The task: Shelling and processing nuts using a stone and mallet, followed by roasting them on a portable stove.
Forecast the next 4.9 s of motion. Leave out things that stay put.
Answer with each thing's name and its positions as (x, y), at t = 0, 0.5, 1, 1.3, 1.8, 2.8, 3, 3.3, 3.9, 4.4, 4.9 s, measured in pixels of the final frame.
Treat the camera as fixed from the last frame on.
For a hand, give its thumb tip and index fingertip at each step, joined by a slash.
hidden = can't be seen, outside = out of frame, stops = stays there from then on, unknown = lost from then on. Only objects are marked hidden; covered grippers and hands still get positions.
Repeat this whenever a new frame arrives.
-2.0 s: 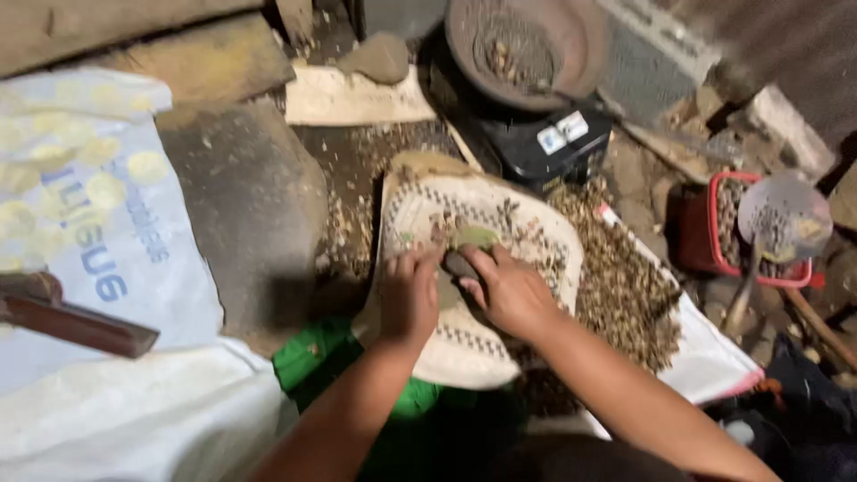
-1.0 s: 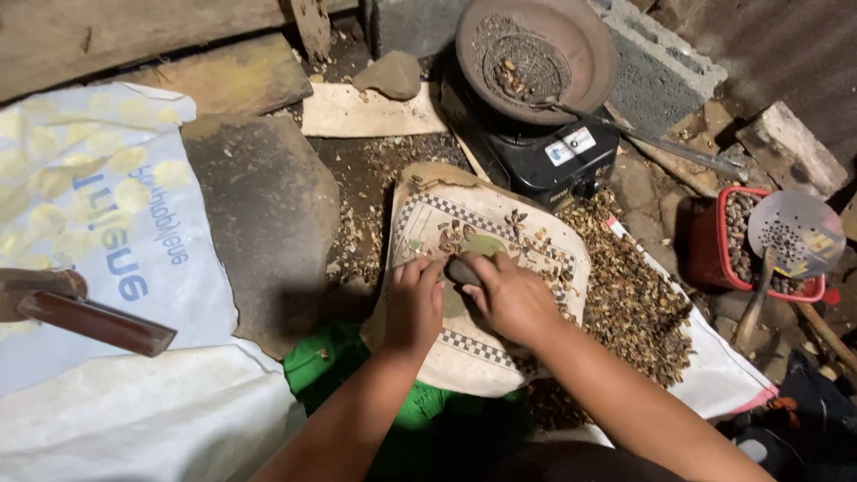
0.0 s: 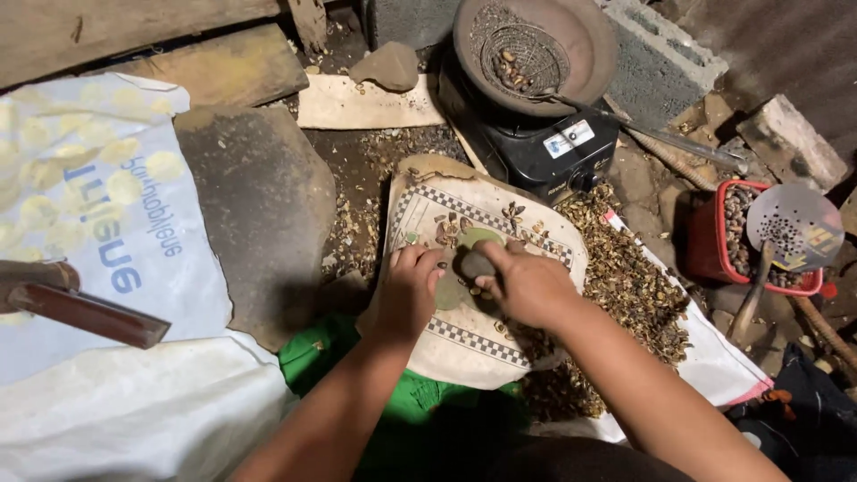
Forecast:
round grey stone: (478, 265) (467, 273) (468, 257) (462, 263) (456, 243) (533, 278) stops
handful of pale shelled kernels: hidden hidden hidden hidden hidden (456, 287) (456, 287) (456, 287) (456, 287) (430, 264) (459, 274)
left hand: (440, 272)/(443, 253) (445, 271)/(446, 261) (425, 273)/(426, 254) (433, 267)/(433, 252) (430, 275)/(425, 255) (426, 318)/(413, 319) (450, 425)/(444, 416) (441, 400)/(445, 393) (435, 416)/(440, 408) (424, 286)/(423, 297) (445, 259)/(456, 263)
right hand: (481, 286)/(480, 252) (465, 298)/(469, 276) (462, 277)/(468, 242) (461, 283)/(465, 248) (447, 257)/(459, 221) (536, 337)/(545, 282) (548, 324)/(557, 294) (557, 307)/(557, 297) (481, 300)/(484, 291) (457, 265)/(452, 257) (474, 260)/(461, 254)

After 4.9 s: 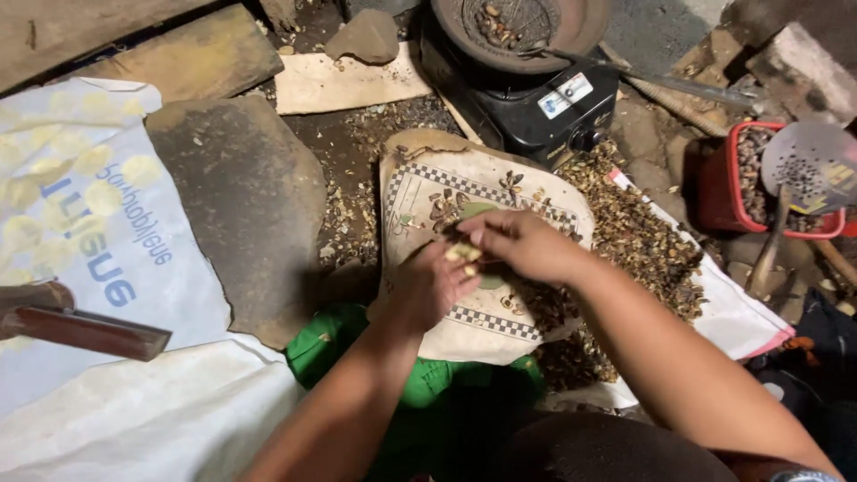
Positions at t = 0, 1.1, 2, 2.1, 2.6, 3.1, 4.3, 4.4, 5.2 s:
square-headed mallet: (47, 320) (47, 320) (21, 315) (38, 299) (118, 138) (134, 180) (143, 173) (135, 180) (134, 251)
handful of pale shelled kernels: (462, 254) (441, 269) outside outside outside outside outside outside outside
left hand: (446, 240)/(459, 243) (431, 251)/(450, 241) outside outside (155, 224)/(163, 219) (26, 278)/(22, 263) (4, 311)/outside outside outside
right hand: (476, 238)/(462, 233) (465, 258)/(467, 243) (32, 347)/(60, 309) (47, 332)/(72, 296) (97, 195)/(127, 182) (110, 220)/(154, 190) (129, 214)/(163, 187) (118, 211)/(162, 191) (131, 275)/(164, 253)

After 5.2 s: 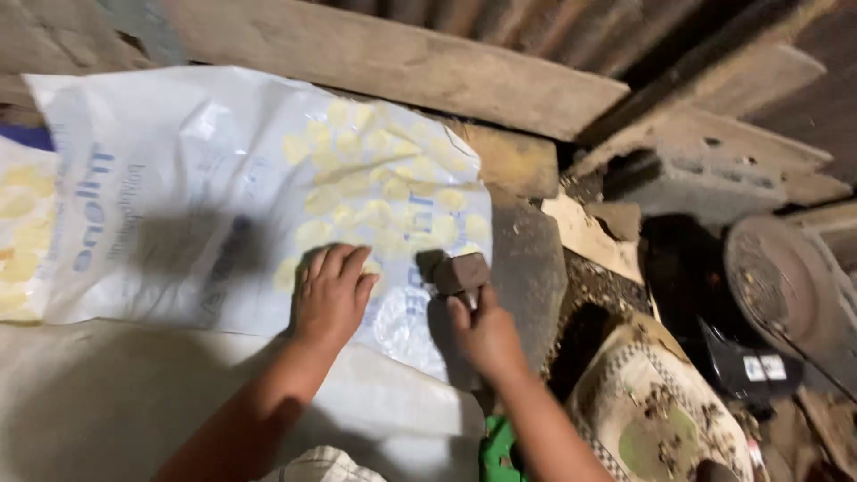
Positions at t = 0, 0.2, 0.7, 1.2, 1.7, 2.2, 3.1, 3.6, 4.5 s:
square-headed mallet: (465, 277) (487, 246) (506, 230) (419, 248) (474, 232) (414, 275) (388, 289) (365, 284) (364, 279)
handful of pale shelled kernels: (370, 268) (361, 268) (348, 268) (334, 267) hidden hidden hidden hidden hidden
left hand: (375, 277)/(368, 252) (363, 274)/(362, 262) (394, 276)/(390, 267) (338, 277)/(335, 260) (396, 283)/(391, 275) (320, 293)/(321, 281) (317, 311)/(329, 274) (277, 297)/(273, 278) (273, 300)/(274, 277)
right hand: (462, 296)/(486, 294) (475, 270)/(497, 276) (494, 265)/(500, 264) (414, 277)/(438, 276) (449, 274)/(466, 276) (404, 299)/(428, 278) (375, 330)/(375, 304) (353, 314)/(384, 299) (359, 308)/(385, 302)

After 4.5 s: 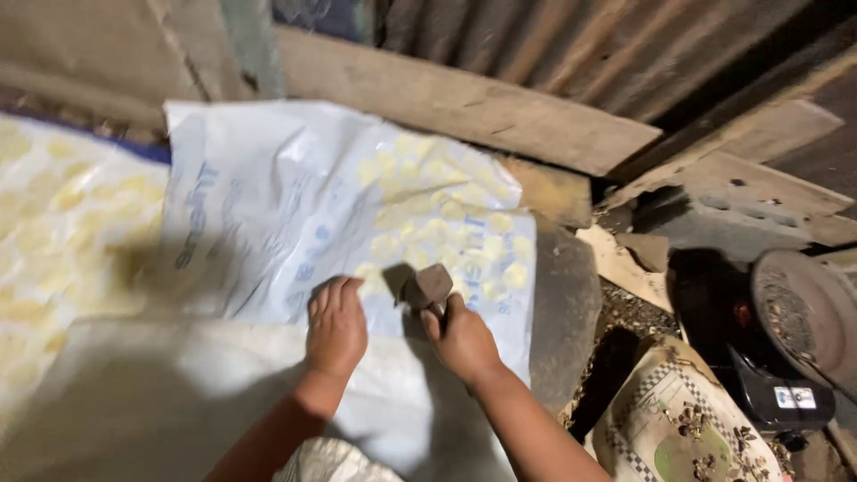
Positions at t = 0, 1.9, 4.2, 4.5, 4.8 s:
square-headed mallet: (431, 289) (541, 341) hidden (633, 353) (633, 353)
white Trilene plastic sheet: (348, 225) (393, 270) outside stops
left hand: (357, 301)/(360, 281) (402, 420)/(410, 402) unknown
right hand: (427, 315)/(448, 311) (525, 352)/(545, 346) outside outside outside

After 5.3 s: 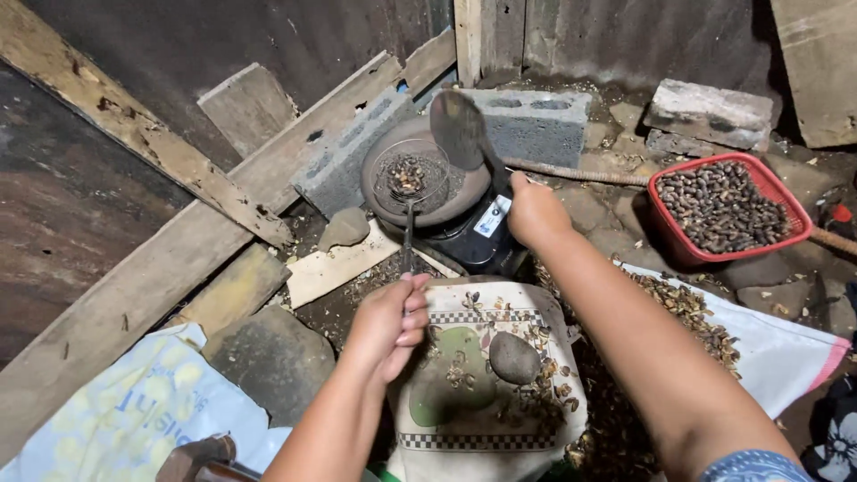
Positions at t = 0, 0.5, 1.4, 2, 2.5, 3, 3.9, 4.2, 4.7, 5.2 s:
perforated metal skimmer: (459, 131) (424, 175) (458, 141) (429, 137) (778, 150) (768, 208) (757, 210) stops
wire mesh strainer: (411, 181) (354, 174) (394, 186) (417, 186) stops
left hand: (408, 278)/(427, 281) (351, 275)/(370, 277) (389, 272)/(399, 279) (382, 258)/(402, 272) (444, 438)/(434, 403) (430, 434)/(432, 408) (437, 462)/(427, 413) (439, 469)/(428, 416) (434, 464)/(426, 414) (434, 462)/(428, 413)
right hand: (522, 204)/(519, 189) (462, 229)/(462, 230) (513, 216)/(513, 205) (515, 233)/(501, 202) (730, 287)/(757, 264) (736, 308)/(753, 292) (748, 294)/(745, 289) (750, 294)/(751, 287) (762, 295)/(755, 286) (762, 301)/(757, 291)

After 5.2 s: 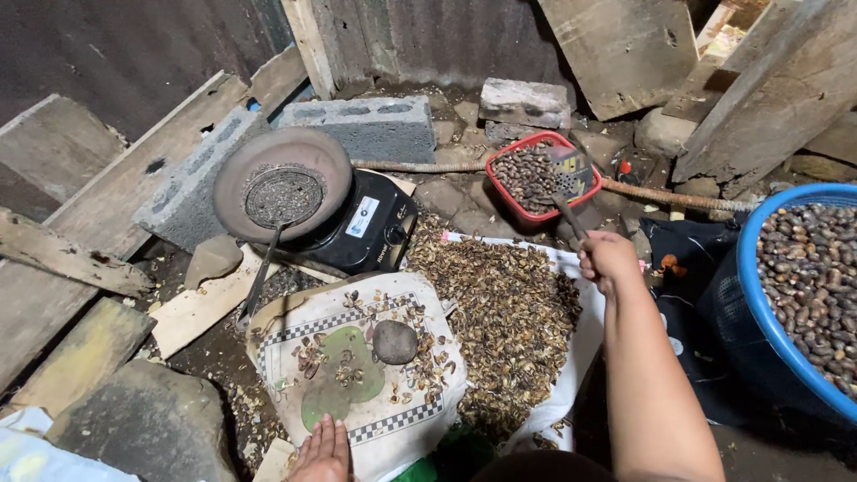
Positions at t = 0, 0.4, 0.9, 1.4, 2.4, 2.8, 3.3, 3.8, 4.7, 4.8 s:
perforated metal skimmer: (560, 177) (555, 172) (571, 174) (566, 170) (307, 149) (289, 182) (274, 177) (301, 143) (448, 203) (448, 203)
wire mesh strainer: (284, 195) (284, 195) (280, 200) (280, 197) (240, 161) (234, 153) (228, 154) (237, 165) (283, 189) (283, 189)
scoop of brown unshelled nuts: (538, 178) (536, 173) (548, 175) (534, 173) (176, 209) (176, 209) (176, 209) (176, 209) hidden hidden
left hand: (349, 469)/(335, 423) (309, 411)/(320, 396) (235, 303)/(273, 305) (252, 295)/(281, 299) (168, 284)/(210, 287) (148, 280)/(193, 283) (131, 284)/(181, 284) (169, 290)/(208, 292) (271, 375)/(283, 370) (318, 419)/(292, 393)
right hand: (579, 245)/(575, 239) (583, 246)/(583, 245) (592, 249)/(593, 242) (594, 247)/(595, 240) (363, 203)/(361, 191) (346, 220)/(348, 215) (341, 220)/(335, 203) (364, 211)/(360, 192) (554, 217)/(553, 221) (549, 212)/(541, 218)

